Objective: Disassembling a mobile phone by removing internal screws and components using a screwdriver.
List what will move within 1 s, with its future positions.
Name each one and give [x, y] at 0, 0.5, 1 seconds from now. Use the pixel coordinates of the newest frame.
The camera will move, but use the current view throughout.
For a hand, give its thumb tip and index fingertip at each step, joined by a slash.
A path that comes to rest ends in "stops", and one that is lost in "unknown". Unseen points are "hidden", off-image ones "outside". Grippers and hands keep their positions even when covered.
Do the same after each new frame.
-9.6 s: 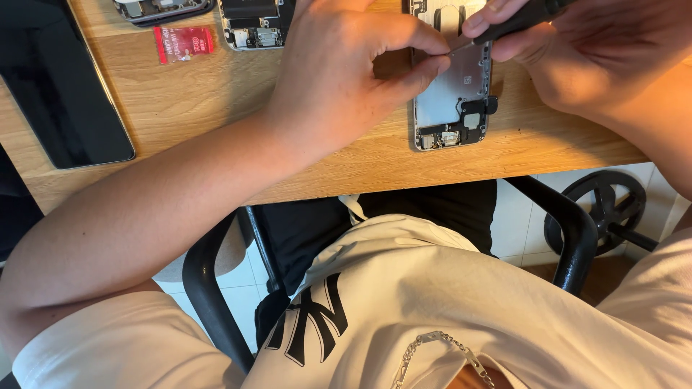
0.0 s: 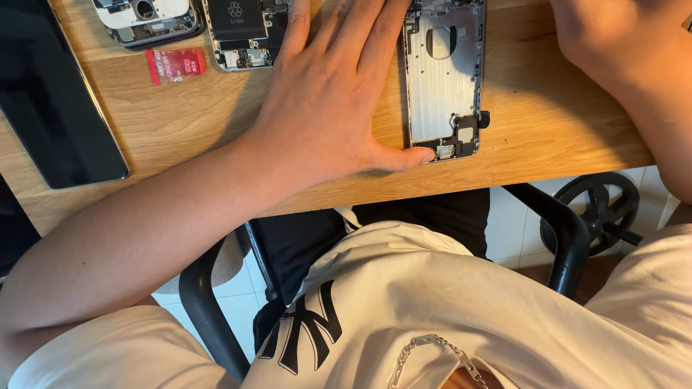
silver open phone housing: [444, 78] [444, 76] [423, 57]
left hand: [436, 161]/outside [428, 170]/[429, 9] [415, 149]/outside

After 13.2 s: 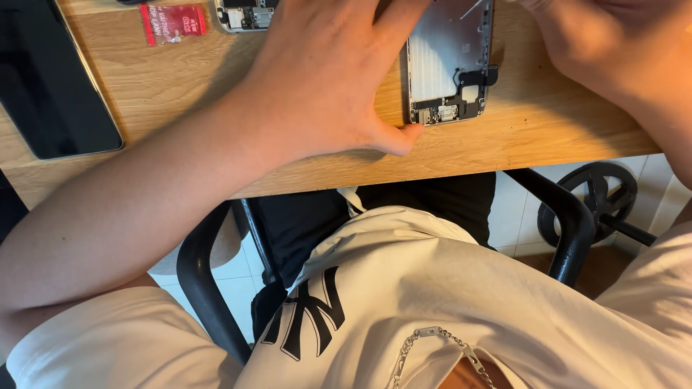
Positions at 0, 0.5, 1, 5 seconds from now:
left hand: [420, 136]/outside [428, 138]/outside [453, 55]/[445, 64] unknown

